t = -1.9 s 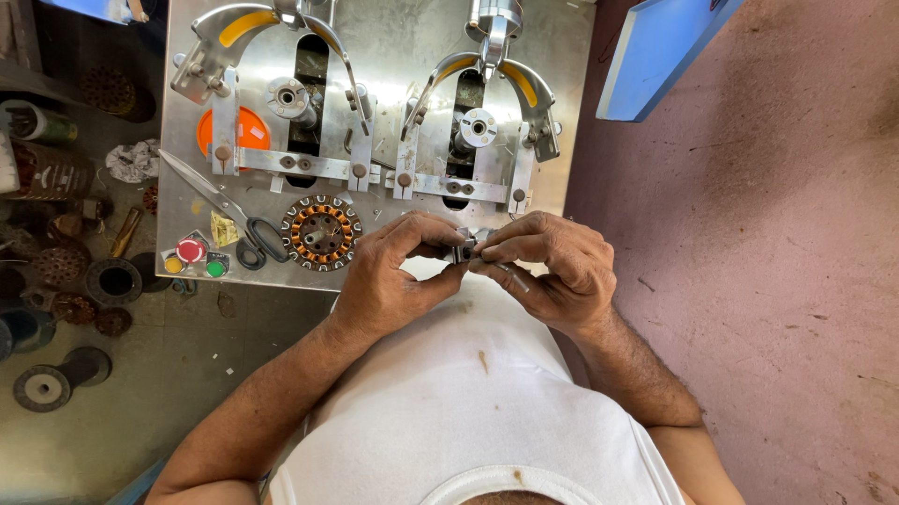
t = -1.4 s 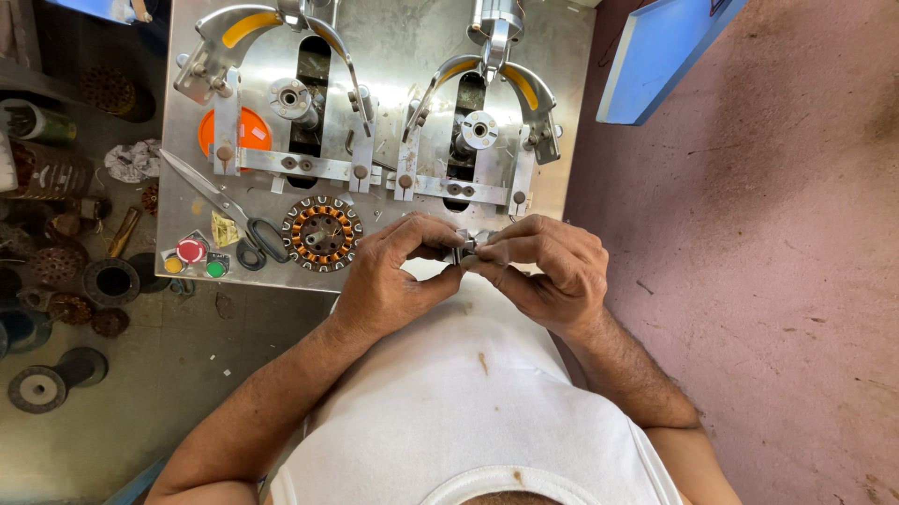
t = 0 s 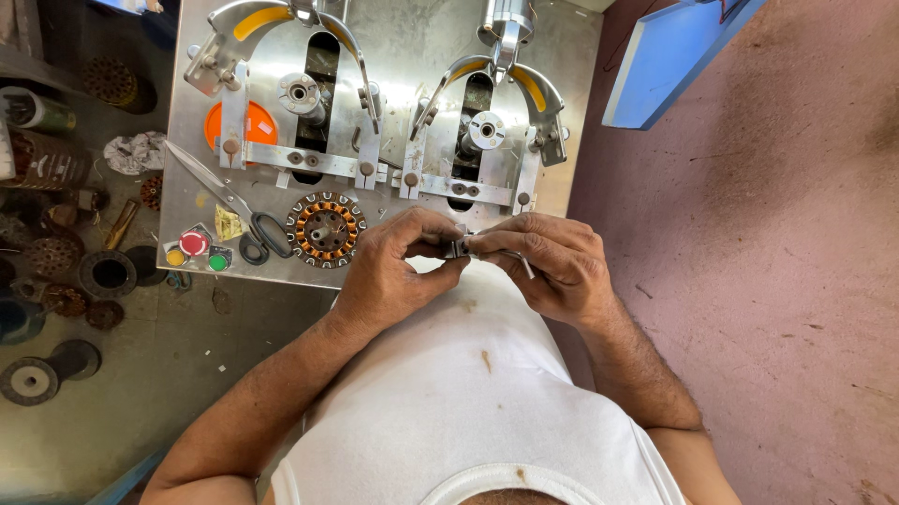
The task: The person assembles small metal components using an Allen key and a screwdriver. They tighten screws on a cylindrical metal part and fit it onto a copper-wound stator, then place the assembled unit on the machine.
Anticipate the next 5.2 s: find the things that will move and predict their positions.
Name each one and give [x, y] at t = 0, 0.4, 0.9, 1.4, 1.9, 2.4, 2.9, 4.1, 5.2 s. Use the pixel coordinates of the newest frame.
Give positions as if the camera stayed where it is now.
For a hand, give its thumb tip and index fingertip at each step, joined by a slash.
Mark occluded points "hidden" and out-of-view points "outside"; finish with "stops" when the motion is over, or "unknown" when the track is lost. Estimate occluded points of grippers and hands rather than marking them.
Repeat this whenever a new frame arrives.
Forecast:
small slotted metal block: [458, 247] [457, 248] [456, 250] [458, 251] [459, 250] [459, 251] [459, 251] [489, 293] [495, 285]
Allen key: [517, 258] [495, 245] [498, 248] [515, 254] [512, 239] [501, 225] [508, 229] [546, 335] [548, 335]
left hand: [463, 261]/[456, 236] [463, 261]/[455, 236] [464, 264]/[454, 236] [466, 263]/[454, 237] [466, 263]/[456, 238] [466, 263]/[456, 238] [467, 266]/[456, 243] [487, 312]/[480, 280] [495, 301]/[488, 273]
right hand: [483, 253]/[479, 241] [474, 252]/[487, 237] [465, 254]/[494, 242] [475, 258]/[481, 237] [478, 257]/[481, 241] [470, 252]/[488, 242] [472, 253]/[482, 243] [500, 297]/[508, 275] [503, 290]/[512, 268]

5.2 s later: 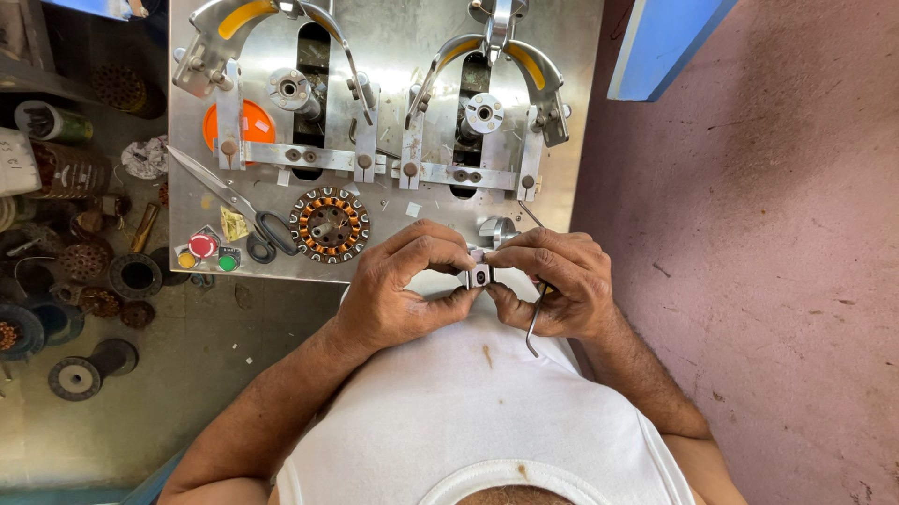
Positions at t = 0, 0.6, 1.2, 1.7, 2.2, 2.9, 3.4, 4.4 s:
small slotted metal block: [478, 274] [474, 269] [472, 268] [468, 263] [471, 251] [472, 247] [470, 251] [470, 257]
Allen key: [534, 323] [541, 226] [543, 272] [518, 277] [539, 231] hidden hidden [513, 253]
left hand: [479, 290]/[467, 262] [477, 288]/[462, 259] [473, 284]/[463, 254] [472, 278]/[460, 250] [468, 271]/[458, 237] [468, 275]/[467, 234] [468, 277]/[464, 209] [466, 281]/[462, 220]
right hand: [488, 279]/[494, 256] [549, 243]/[544, 230] [522, 278]/[525, 262] [501, 282]/[509, 273] [520, 250]/[535, 214] [526, 232]/[503, 220] [485, 267]/[495, 188] [477, 272]/[471, 202]

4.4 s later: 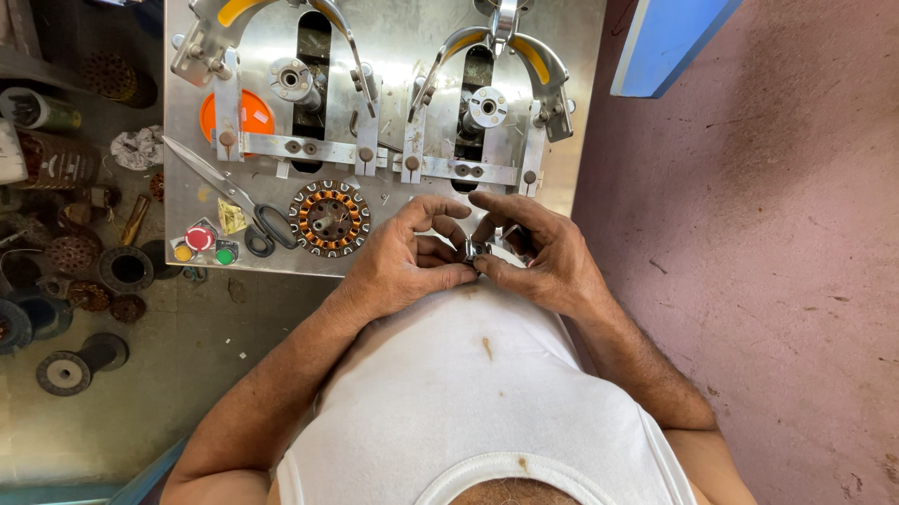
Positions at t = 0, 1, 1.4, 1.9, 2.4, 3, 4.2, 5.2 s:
Allen key: [518, 250] [500, 253] hidden hidden hidden hidden hidden hidden
left hand: [471, 278]/[466, 216] [477, 277]/[475, 247] [474, 280]/[476, 249] [477, 284]/[477, 253] [471, 272]/[468, 243] [469, 255]/[464, 225] [476, 267]/[472, 238] [475, 263]/[464, 236]
right hand: [482, 268]/[476, 198] [510, 258]/[504, 242] [501, 259]/[493, 246] [503, 251]/[482, 255] [496, 263]/[496, 248] [489, 259]/[495, 247] [496, 250]/[486, 239] [493, 253]/[485, 239]

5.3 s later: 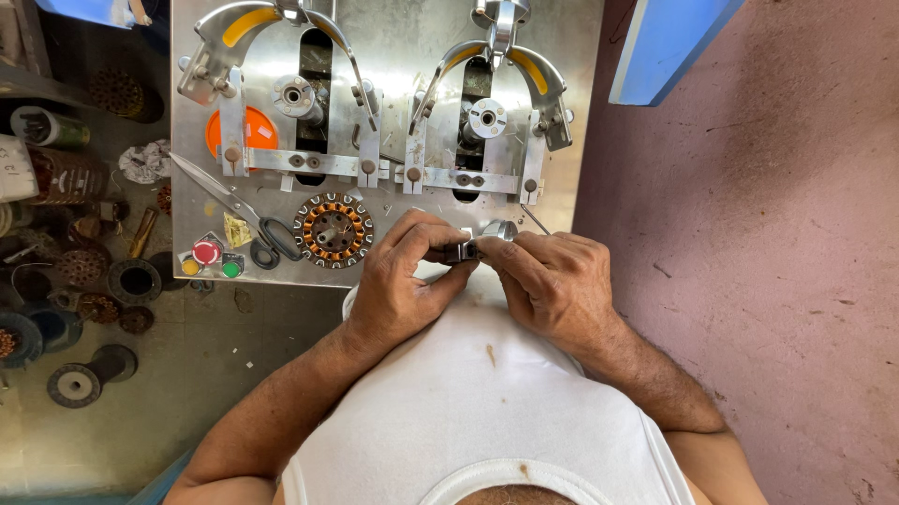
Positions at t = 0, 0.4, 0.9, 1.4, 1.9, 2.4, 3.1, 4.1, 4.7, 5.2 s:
small slotted metal block: [465, 251] [462, 250] [469, 251] [470, 277] [450, 302] [459, 306] [458, 310] [412, 194] [348, 149] [325, 119]
Allen key: hidden hidden [523, 222] [565, 183] [561, 175] [533, 202] [533, 202] hidden hidden hidden
copper-wound stator with shaft: [333, 231] [333, 231] [333, 231] [333, 231] [333, 231] [333, 231] [333, 231] [311, 234] [256, 204] [242, 180]
left hand: [473, 266]/[462, 239] [471, 265]/[460, 239] [473, 268]/[465, 237] [469, 311]/[472, 303] [455, 333]/[452, 330] [460, 336]/[455, 334] [444, 331]/[429, 329] [281, 215]/[296, 213] [190, 145]/[233, 163] [154, 112]/[216, 127]
right hand: [491, 256]/[482, 243] [487, 255]/[480, 241] [534, 229]/[535, 223] [555, 181]/[560, 172] [554, 175]/[555, 162] [506, 260]/[497, 242] [481, 319]/[457, 265] [422, 217]/[416, 170] [359, 176]/[356, 119] [333, 141]/[335, 86]

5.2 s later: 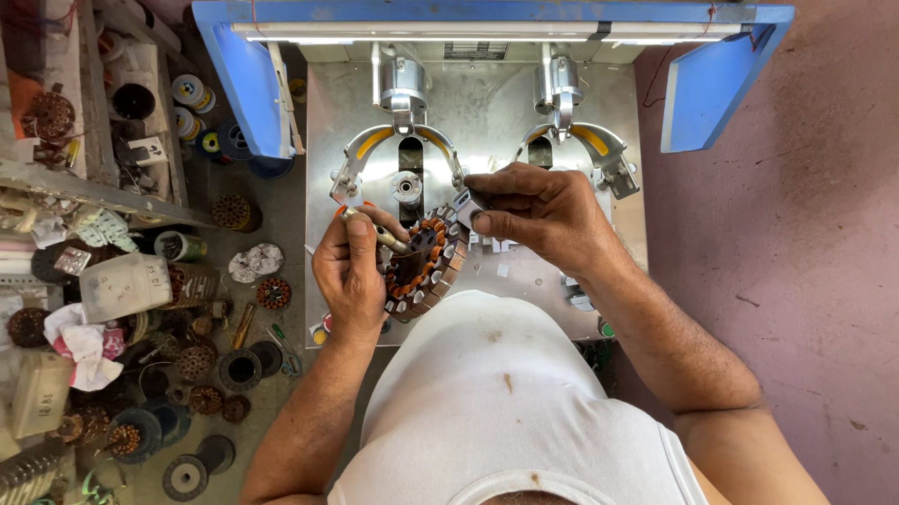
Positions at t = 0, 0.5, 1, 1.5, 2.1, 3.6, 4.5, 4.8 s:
small slotted metal block: [468, 208] [453, 194] [450, 194] [449, 194] [460, 203] [515, 251] stops
copper-wound stator with shaft: [423, 262] [414, 249] [413, 250] [413, 249] [417, 255] [430, 280] stops
left hand: [358, 224]/[387, 227] [344, 206]/[373, 221] [344, 205]/[376, 218] [345, 202]/[377, 215] [356, 226]/[382, 228] [488, 336]/[470, 306] [491, 321]/[467, 288] [489, 319]/[463, 286]
right hand: [478, 223]/[470, 183] [463, 206]/[458, 168] [462, 207]/[457, 169] [459, 209]/[455, 171] [475, 218]/[464, 181] [528, 260]/[525, 230] [523, 256]/[519, 219] [524, 258]/[522, 223]

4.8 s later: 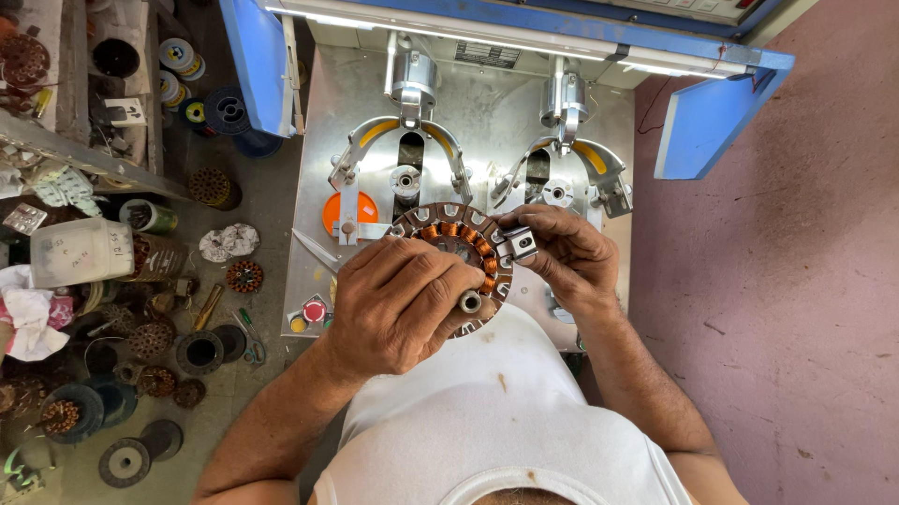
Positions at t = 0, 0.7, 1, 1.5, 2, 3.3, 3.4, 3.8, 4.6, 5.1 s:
small slotted metal block: [518, 243] [550, 242] [556, 251] [593, 258] [609, 262] [656, 294] [653, 293] [643, 279] [627, 274] [622, 274]
copper-wound stator with shaft: [447, 267] [410, 263] [420, 272] [433, 278] [446, 280] [509, 285] stops
left hand: [496, 310]/[474, 275] [424, 261]/[412, 252] [430, 280]/[422, 266] [439, 290]/[431, 275] [451, 308]/[445, 284] [637, 318]/[645, 278] [638, 315]/[645, 276] [639, 304]/[631, 268] [625, 289]/[610, 265] [608, 276]/[607, 261]
right hand: [527, 257]/[529, 222] [568, 257]/[558, 224] [569, 267]/[565, 234] [594, 281]/[604, 242] [612, 283]/[627, 240] [656, 315]/[672, 262] [656, 311]/[669, 259] [656, 294]/[656, 244] [654, 274]/[632, 239] [650, 283]/[631, 241]

